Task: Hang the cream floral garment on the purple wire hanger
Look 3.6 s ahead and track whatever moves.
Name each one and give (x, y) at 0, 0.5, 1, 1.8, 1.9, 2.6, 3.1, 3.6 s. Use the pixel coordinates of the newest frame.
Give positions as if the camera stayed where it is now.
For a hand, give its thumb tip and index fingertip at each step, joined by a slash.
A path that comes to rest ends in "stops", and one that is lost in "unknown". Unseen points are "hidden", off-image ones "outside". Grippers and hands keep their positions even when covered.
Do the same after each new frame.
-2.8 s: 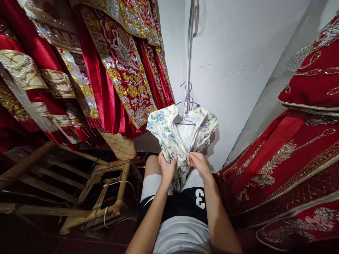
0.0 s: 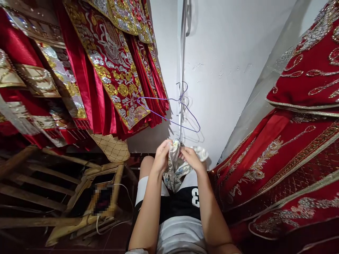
cream floral garment: (179, 164) (182, 168) (176, 156) (171, 150) (173, 149) (181, 146) (190, 139) (183, 142)
purple wire hanger: (175, 113) (175, 113) (175, 113) (175, 113) (175, 113) (187, 105) (184, 102) (184, 105)
left hand: (172, 143)/(172, 145) (178, 143)/(181, 139) (163, 151)/(153, 156) (151, 137)/(147, 138) (150, 128)/(147, 130) (158, 111)/(162, 111) (156, 111)/(156, 111) (153, 114)/(154, 116)
right hand: (178, 148)/(179, 155) (182, 154)/(178, 145) (193, 128)/(191, 120) (191, 125)/(192, 129) (196, 126)/(199, 129) (208, 122)/(219, 106) (216, 105)/(213, 111) unknown

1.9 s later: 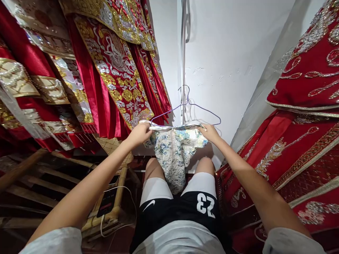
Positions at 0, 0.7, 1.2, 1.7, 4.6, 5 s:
cream floral garment: (175, 152) (183, 149) (192, 142) (185, 145) (175, 146) (179, 142)
purple wire hanger: (186, 114) (188, 108) (185, 105) (185, 108) (172, 113) (172, 113)
left hand: (153, 131)/(150, 133) (161, 114)/(164, 114) (158, 114)/(158, 114) (155, 117)/(156, 119) unknown
right hand: (198, 128)/(201, 132) (210, 125)/(220, 109) (217, 108)/(214, 114) unknown

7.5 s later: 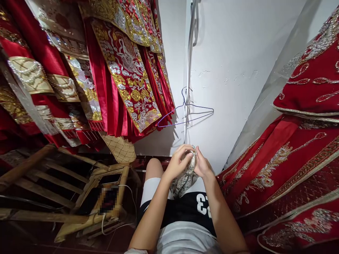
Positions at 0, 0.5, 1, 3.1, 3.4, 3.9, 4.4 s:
cream floral garment: (185, 173) (183, 157) (181, 153) (180, 144) (187, 136) (154, 164) (184, 141)
purple wire hanger: (185, 113) (185, 113) (185, 113) (184, 108) (181, 100) (150, 142) (196, 105)
left hand: (193, 154)/(194, 151) (169, 153)/(165, 156) (155, 133)/(160, 129) (144, 113)/(151, 113) (156, 109)/(156, 113) (155, 106)/(161, 119) unknown
right hand: (195, 146)/(182, 149) (196, 128)/(195, 123) (203, 129)/(205, 132) (215, 122)/(204, 123) (222, 101)/(210, 101) (187, 132)/(185, 126) (232, 114)/(231, 120)

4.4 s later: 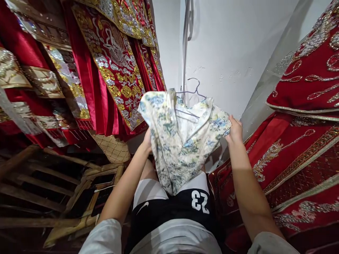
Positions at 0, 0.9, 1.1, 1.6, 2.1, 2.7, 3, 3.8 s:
cream floral garment: (179, 140) (174, 142) (175, 143) (181, 139) (182, 138) (177, 142) (175, 139) (179, 169)
purple wire hanger: (191, 102) (180, 113) stops
right hand: (227, 112)/(225, 118) (176, 152)/(179, 159) (178, 155)/(180, 160) (179, 153)/(181, 158) (186, 112)/(186, 116) (180, 124)/(181, 128) (180, 142)/(180, 146) (183, 144)/(176, 148)

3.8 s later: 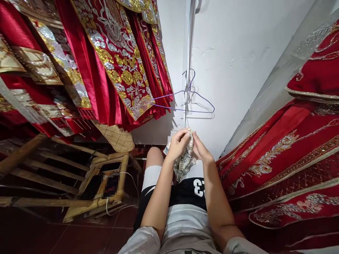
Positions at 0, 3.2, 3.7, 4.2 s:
cream floral garment: (183, 159) (191, 134) (182, 132) (176, 131)
purple wire hanger: (185, 100) (179, 88) (183, 92) (189, 96)
left hand: (188, 133)/(190, 134) (184, 111)/(176, 92) unknown
right hand: (188, 134)/(180, 138) (236, 123)/(201, 120) (203, 136)/(193, 140) (185, 141)/(189, 146)

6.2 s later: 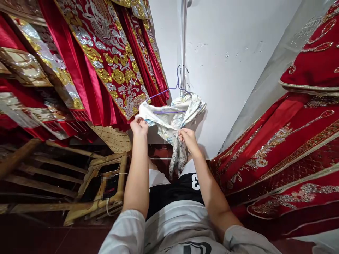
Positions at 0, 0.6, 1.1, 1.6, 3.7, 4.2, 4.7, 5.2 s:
cream floral garment: (176, 126) (185, 138) (185, 150) (173, 142) (187, 111) (149, 144) (175, 117) (178, 131)
purple wire hanger: (174, 97) (174, 97) (174, 97) (174, 97) (175, 78) (183, 81) (190, 83) (184, 100)
right hand: (179, 130)/(180, 136) (183, 136)/(186, 143) (187, 128)/(187, 127) (184, 113)/(183, 115) (220, 83)/(214, 89) (196, 114)/(192, 118) (227, 90)/(225, 97) (208, 132)/(207, 134)

